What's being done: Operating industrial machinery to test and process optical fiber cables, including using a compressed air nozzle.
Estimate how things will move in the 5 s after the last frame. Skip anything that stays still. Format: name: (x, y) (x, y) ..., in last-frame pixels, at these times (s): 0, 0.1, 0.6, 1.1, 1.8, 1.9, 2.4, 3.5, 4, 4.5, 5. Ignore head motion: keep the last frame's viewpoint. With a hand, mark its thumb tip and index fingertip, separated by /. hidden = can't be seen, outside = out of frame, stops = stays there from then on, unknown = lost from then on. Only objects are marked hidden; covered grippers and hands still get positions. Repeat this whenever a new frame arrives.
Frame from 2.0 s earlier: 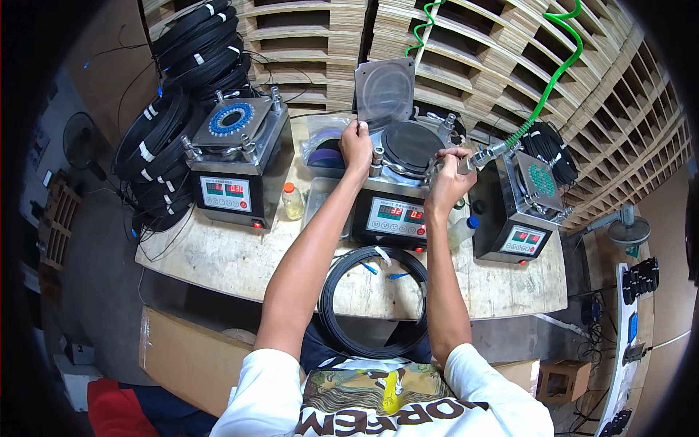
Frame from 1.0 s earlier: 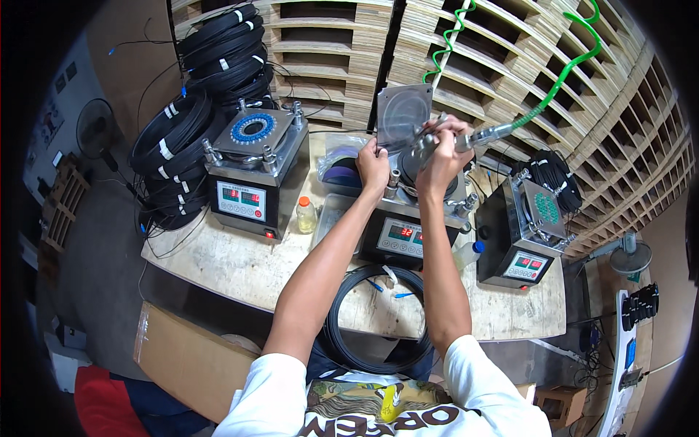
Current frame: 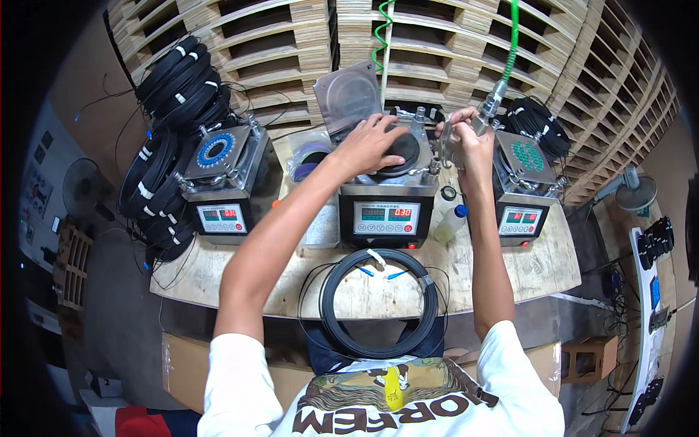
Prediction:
metal air nozzle on green hose: (472, 128) (477, 136) (488, 163) (430, 166) (441, 146) (424, 154) (435, 131) (435, 89) (404, 76) (405, 90) (405, 90)
round black polishing pad: (393, 151) (397, 151) (401, 150) (355, 117) (344, 120) (343, 119) (342, 115) (384, 148) stops
left hand: (403, 156)/(403, 128) (402, 163)/(407, 136) (397, 158)/(418, 146) (366, 148)/(377, 109) (370, 145)/(377, 108) (369, 145)/(374, 107) (365, 144)/(364, 101) (326, 110)/(333, 109) (335, 133)/(330, 146) (332, 131)/(323, 146) (332, 125)/(329, 134)
right hand: (456, 126)/(452, 123) (458, 135)/(453, 132) (461, 158)/(457, 158) (406, 161)/(405, 162) (427, 136)/(426, 138) (411, 146)/(410, 146) (422, 126)/(421, 126) (421, 82)/(416, 81) (396, 74)/(406, 72) (426, 108)/(426, 100) (442, 229)/(460, 212)

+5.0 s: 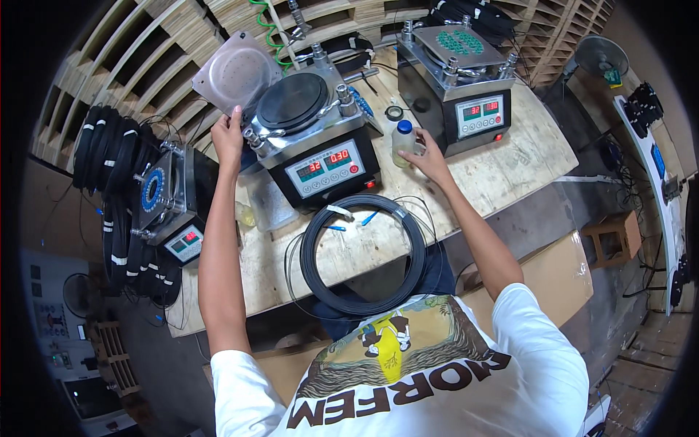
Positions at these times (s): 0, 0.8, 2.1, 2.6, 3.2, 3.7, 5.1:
square metal polishing fixture with green connector holders: (237, 74) (236, 77) (236, 78) (236, 77) (236, 76) (236, 75) (272, 73)
clear bottle with blue cap: (403, 144) (276, 96) (291, 71) (271, 78) (406, 130) (407, 144) (406, 144)
left hand: (237, 107)/(240, 116) (244, 106)/(245, 116) (245, 105)/(245, 118) (245, 106)/(244, 121) (244, 105)/(244, 122) (240, 109)/(241, 122) (243, 93)/(237, 84)
right hand: (397, 153)/(410, 128) (325, 79)/(296, 73) (323, 55)/(304, 48) (300, 72)/(282, 62) (405, 132)/(412, 103) (394, 112)/(406, 91) (306, 55)/(313, 38)

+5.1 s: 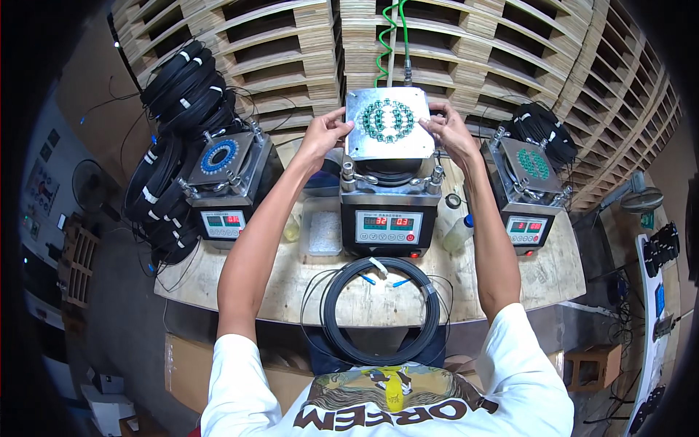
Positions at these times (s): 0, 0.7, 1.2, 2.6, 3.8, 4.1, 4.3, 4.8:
square metal polishing fixture with green connector holders: (388, 122) (393, 144) stops
coiled black fiber cable with blue connectors: (381, 311) (381, 311) (381, 311) (383, 309) (210, 192) (221, 197) (224, 200) (226, 199)
left hand: (354, 124)/(348, 111) (360, 145)/(354, 134) (350, 149)/(345, 138) (350, 280)/(341, 276) (192, 170)/(187, 149) (203, 172)/(198, 154) (208, 171)/(205, 155) (207, 157)/(212, 142)
right hand: (420, 122)/(428, 109) (419, 146)/(426, 136) (421, 149)/(426, 144) (416, 283)/(422, 268) (243, 146)/(258, 148) (259, 156)/(269, 158) (261, 157)/(271, 161) (261, 149)/(269, 157)

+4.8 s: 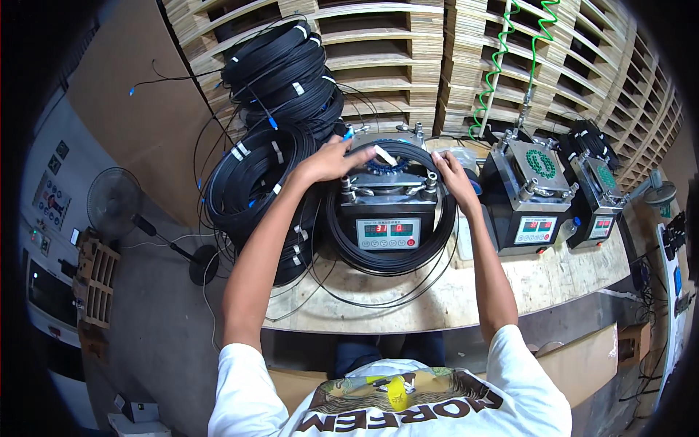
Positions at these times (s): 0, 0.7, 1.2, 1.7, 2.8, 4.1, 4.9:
left hand: (370, 156)/(348, 139) (357, 111)/(358, 110) (369, 136)/(368, 133) (374, 136)/(374, 133) (374, 135)/(373, 131) (394, 127)/(380, 138) (392, 131)/(384, 142)
right hand: (434, 155)/(435, 163) (423, 117)/(419, 112) (407, 137)/(405, 134) (406, 140)/(404, 137) (403, 145)/(405, 140) (399, 128)/(407, 129) (430, 122)/(424, 120)

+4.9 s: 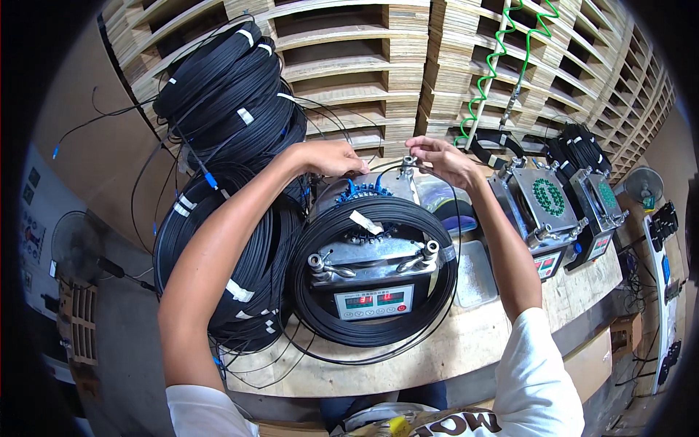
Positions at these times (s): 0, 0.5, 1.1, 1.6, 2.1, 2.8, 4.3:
left hand: (365, 167)/(355, 179) (361, 168)/(354, 177) (346, 162)/(342, 164) (305, 153)/(306, 154) (301, 169)/(310, 168) (296, 161)/(303, 160) (308, 280)/(297, 278)
right hand: (413, 150)/(404, 145) (406, 148)/(398, 150) (396, 181)/(411, 136) (396, 177)/(406, 142) (398, 177)/(409, 146) (399, 175)/(410, 146) (427, 261)/(420, 236)

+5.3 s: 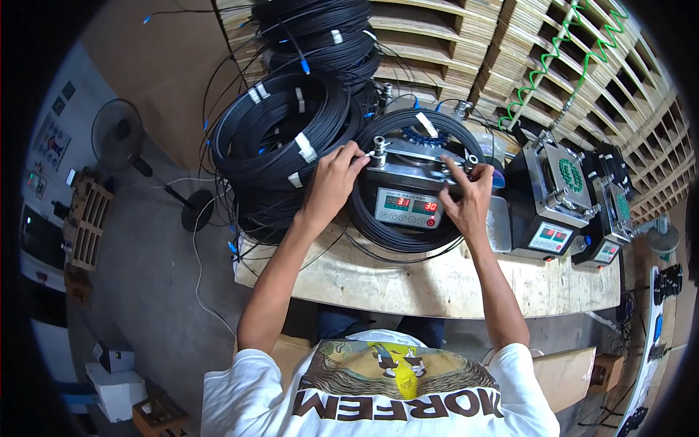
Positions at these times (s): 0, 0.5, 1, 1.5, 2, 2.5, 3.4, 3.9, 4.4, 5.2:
left hand: (366, 160)/(359, 159) (361, 157)/(355, 160) (359, 158)/(352, 160) (358, 158)/(352, 160) (363, 154)/(356, 156) (362, 157)/(355, 158) (362, 168)/(357, 155) (369, 86)/(386, 77) (369, 89)/(381, 86) (379, 98)/(372, 99)
right hand: (452, 188)/(452, 160) (464, 185)/(463, 180) (478, 181)/(482, 182) (475, 180)/(480, 185) (434, 216)/(446, 204) (427, 219)/(435, 204) (480, 178)/(484, 187) (481, 99)/(476, 101) (464, 100)/(463, 109) (466, 121)/(460, 117)

